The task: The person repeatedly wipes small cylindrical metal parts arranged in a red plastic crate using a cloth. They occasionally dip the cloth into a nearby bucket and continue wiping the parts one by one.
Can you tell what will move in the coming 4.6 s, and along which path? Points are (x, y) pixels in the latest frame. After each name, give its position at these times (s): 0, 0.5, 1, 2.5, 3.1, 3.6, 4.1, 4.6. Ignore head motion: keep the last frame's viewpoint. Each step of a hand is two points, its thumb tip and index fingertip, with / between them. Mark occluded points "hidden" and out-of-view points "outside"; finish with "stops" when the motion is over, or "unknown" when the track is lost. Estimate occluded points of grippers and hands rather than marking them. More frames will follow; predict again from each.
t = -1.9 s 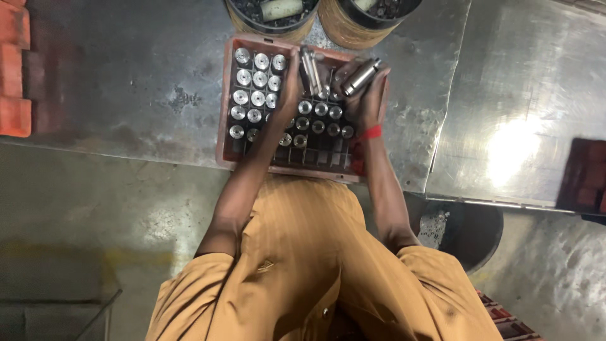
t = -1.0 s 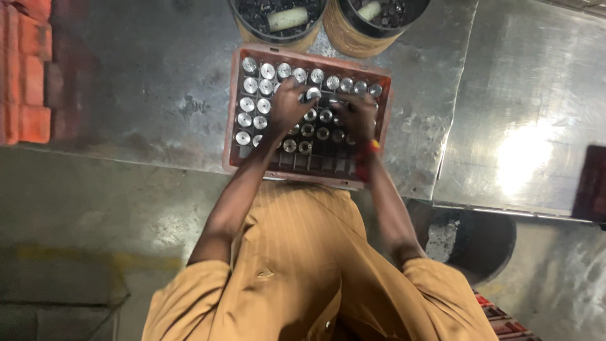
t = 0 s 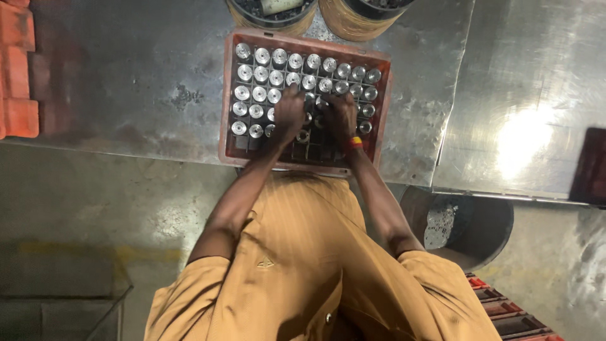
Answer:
shiny metal cylinder: hidden hidden hidden hidden hidden (325, 48) (339, 75) (329, 67)
shiny metal cylinder: hidden hidden hidden hidden hidden (360, 76) (381, 93) (345, 69)
left hand: (309, 97)/(306, 88) (302, 119)/(302, 98) (301, 121)/(304, 106) (262, 120)/(258, 112) (282, 118)/(278, 111) (356, 67)/(339, 57) (349, 59)/(344, 54) (337, 91)/(340, 73)
right hand: (324, 105)/(326, 98) (327, 116)/(333, 102) (320, 123)/(321, 117) (342, 132)/(341, 123) (325, 136)/(321, 128) (349, 68)/(359, 56) (386, 69)/(382, 65) (359, 90)/(359, 81)

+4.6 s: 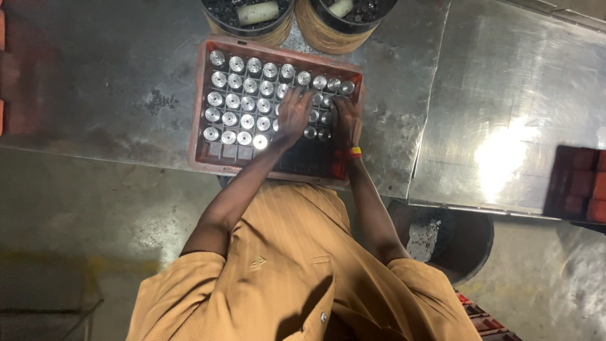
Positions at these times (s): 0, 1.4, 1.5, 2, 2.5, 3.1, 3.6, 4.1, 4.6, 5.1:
shiny metal cylinder: hidden hidden hidden hidden hidden hidden hidden (328, 104) (342, 110) (339, 120)
shiny metal cylinder: hidden hidden hidden hidden hidden hidden hidden hidden (361, 145) (334, 143)
left hand: (312, 102)/(314, 85) (301, 112)/(303, 93) (302, 102)/(304, 89) (318, 116)/(310, 106) (300, 136)/(310, 114) (306, 134)/(308, 123) (302, 148)/(308, 131) (335, 128)/(337, 113) (338, 91)/(343, 100) (335, 116)/(343, 105)
right hand: (332, 102)/(333, 92) (325, 122)/(328, 113) (326, 122)/(328, 114) (331, 122)/(335, 115) (324, 133)/(331, 119) (332, 141)/(332, 133) (325, 150)/(331, 134) (338, 139)/(349, 120) (355, 141)/(363, 125) (332, 150)/(336, 134)

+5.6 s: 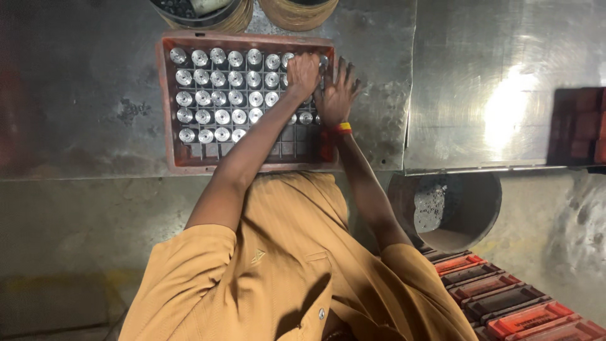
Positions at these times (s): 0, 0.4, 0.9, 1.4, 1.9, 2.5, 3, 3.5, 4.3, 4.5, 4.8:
shiny metal cylinder: hidden (341, 89) (321, 83) (323, 77) stops
left hand: (326, 64)/(319, 55) (326, 32)/(316, 22) (315, 64)/(318, 47) (219, 86)/(208, 73) (180, 103)/(153, 106) (175, 109)/(159, 113) (177, 108)/(161, 113) (176, 108)/(162, 115) (174, 104)/(160, 111) stops
right hand: (307, 74)/(326, 45) (347, 78)/(352, 68) (323, 100)/(327, 80) (335, 85)/(357, 60) outside outside outside outside outside outside outside

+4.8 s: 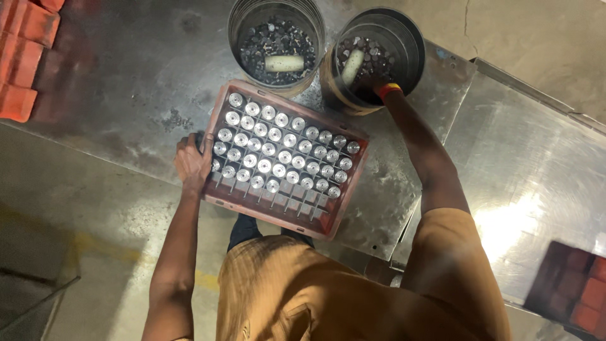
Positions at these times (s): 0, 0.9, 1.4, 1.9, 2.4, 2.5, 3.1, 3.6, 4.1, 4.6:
handful of small dark metal plugs: hidden (393, 63) (388, 86) (307, 139) (245, 163) (241, 164) (228, 165) (199, 165) (220, 157) (211, 156)
left hand: (210, 134)/(198, 134) (209, 135)/(202, 136) (211, 136)/(209, 132) (211, 142)/(209, 132) (239, 142)/(250, 146) (237, 141)/(250, 144) (210, 154)/(220, 150) (184, 157)/(197, 147) (206, 145)/(222, 139) (198, 142)/(209, 141)
right hand: (341, 83)/(345, 79) (388, 37)/(384, 40) (413, 56)/(404, 59) (321, 121)/(313, 122) (235, 161)/(236, 156) (228, 160)/(228, 155) (240, 150)/(241, 142) (229, 168)/(229, 162) (222, 171)/(225, 157) (241, 156)/(244, 150)

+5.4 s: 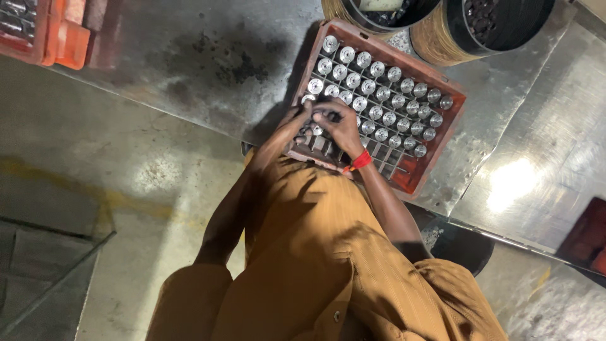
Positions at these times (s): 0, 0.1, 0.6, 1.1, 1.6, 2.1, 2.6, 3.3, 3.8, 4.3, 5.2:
handful of small dark metal plugs: (302, 129) (303, 120) (290, 115) (299, 114) (296, 112) (293, 102) (286, 105) (301, 128) (300, 130) (293, 120) (303, 117)
left hand: (309, 101)/(314, 115) (299, 96)/(308, 110) (285, 94)/(294, 99) (299, 94)/(307, 104) (297, 93)/(304, 87) (293, 86)/(299, 85) (284, 85)/(289, 90) (303, 109)/(309, 112) (303, 108)/(308, 102) (292, 107)/(298, 106) (303, 101)/(308, 104)
right hand: (316, 114)/(316, 104) (321, 105)/(323, 98) (314, 82)/(318, 77) (322, 91)/(323, 84) (322, 61)/(325, 54) (328, 70)/(330, 61) (329, 35)/(334, 30) (327, 119)/(329, 114) (321, 120)/(325, 111) (325, 114)/(328, 109) (329, 92)/(334, 88)

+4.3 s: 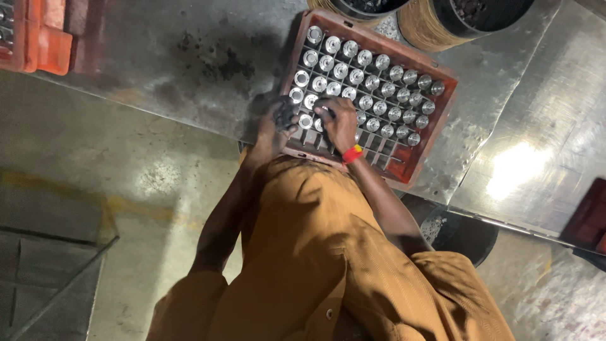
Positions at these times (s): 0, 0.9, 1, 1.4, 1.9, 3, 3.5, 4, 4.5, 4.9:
handful of small dark metal plugs: (284, 115) (293, 111) (294, 114) (300, 105) (293, 106) (301, 107) (308, 132) (293, 125) (307, 132) (312, 130)
left hand: (282, 101)/(289, 100) (292, 95)/(298, 97) (293, 96)/(298, 96) (306, 95)/(305, 93) (298, 90)/(303, 83) (287, 85)/(296, 91) (306, 101)/(316, 114) (287, 108)/(294, 114) (306, 108)/(312, 104) (314, 116)/(320, 117)
right hand: (316, 107)/(319, 102) (318, 84)/(324, 80) (316, 80)/(324, 77) (318, 92)/(317, 85) (326, 60)/(332, 56) (312, 98)/(314, 86) (313, 126)/(314, 119) (322, 126)/(326, 122) (320, 126)/(322, 114) (314, 135)/(320, 130)

